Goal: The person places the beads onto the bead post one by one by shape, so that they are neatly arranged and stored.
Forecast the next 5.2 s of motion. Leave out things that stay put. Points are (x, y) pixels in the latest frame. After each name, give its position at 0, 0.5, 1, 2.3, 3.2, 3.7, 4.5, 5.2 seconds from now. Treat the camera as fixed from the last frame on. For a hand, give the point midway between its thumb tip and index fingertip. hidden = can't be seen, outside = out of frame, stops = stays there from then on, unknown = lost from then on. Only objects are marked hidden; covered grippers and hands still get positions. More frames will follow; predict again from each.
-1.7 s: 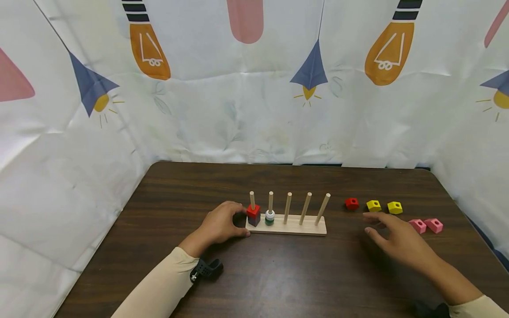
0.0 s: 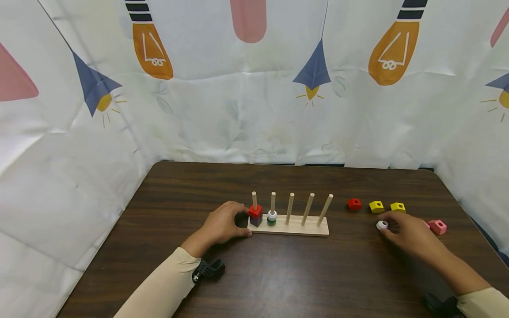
white round bead: (382, 226) (370, 218) (363, 208) (347, 191) (330, 190) (321, 190) (305, 190) (291, 191)
right hand: (375, 229) (366, 224) (359, 212) (340, 196) (325, 194) (314, 193) (298, 194) (283, 195)

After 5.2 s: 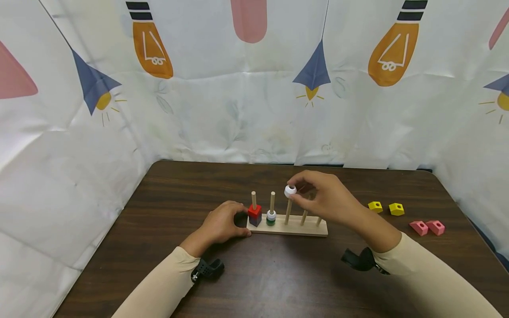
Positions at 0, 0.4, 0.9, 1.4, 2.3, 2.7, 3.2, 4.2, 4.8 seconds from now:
white round bead: (290, 191) (283, 190) (275, 189) (273, 193) (272, 208) stops
right hand: (282, 195) (274, 193) (266, 193) (262, 195) (270, 196) (270, 201) (276, 216) (313, 235) (338, 217)

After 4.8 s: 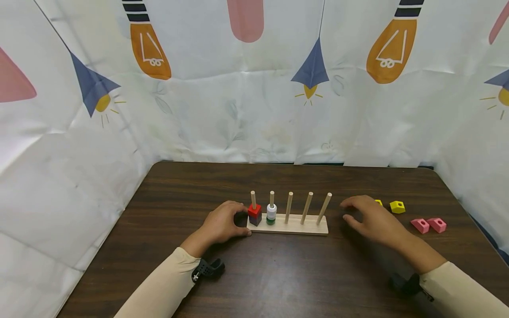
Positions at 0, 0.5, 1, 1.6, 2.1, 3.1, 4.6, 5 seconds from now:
red angular bead: (353, 203) (353, 203) (352, 203) (346, 197) (340, 190) (326, 183) (295, 186) (291, 189)
right hand: (338, 215) (345, 204) (348, 204) (343, 201) (337, 193) (323, 186) (291, 189) (286, 193)

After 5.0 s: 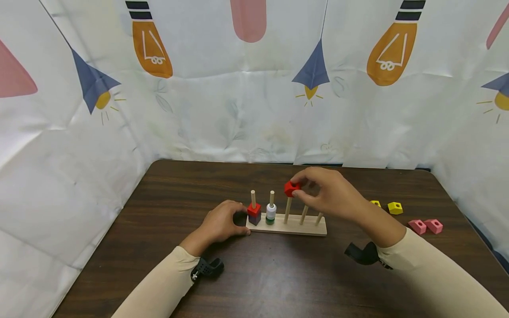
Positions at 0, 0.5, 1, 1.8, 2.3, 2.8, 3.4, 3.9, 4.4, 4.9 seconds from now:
red angular bead: (292, 189) (289, 194) (289, 196) (287, 208) (286, 215) (286, 219) stops
right hand: (286, 192) (283, 197) (282, 198) (291, 196) (287, 205) (286, 207) (287, 210) (294, 220) (317, 234) (360, 212)

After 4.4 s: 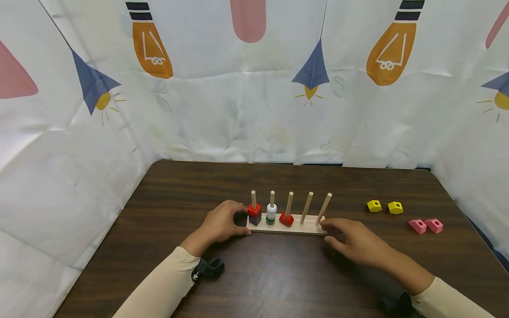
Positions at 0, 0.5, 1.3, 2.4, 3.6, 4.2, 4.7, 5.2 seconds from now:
yellow angular bead: (374, 206) (374, 206) (366, 209) (342, 182) (309, 183) (294, 188) (290, 188) (291, 192)
right hand: (317, 234) (361, 211) (364, 211) (340, 184) (307, 186) (293, 190) (288, 191) (287, 193)

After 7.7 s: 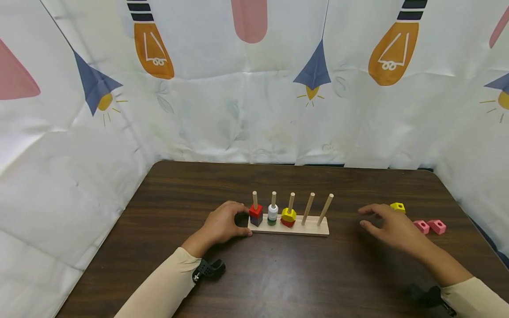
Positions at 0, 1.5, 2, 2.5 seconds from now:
yellow angular bead: (398, 208) (395, 209) (372, 204) (360, 193)
right hand: (356, 221) (393, 209) (368, 205) (357, 195)

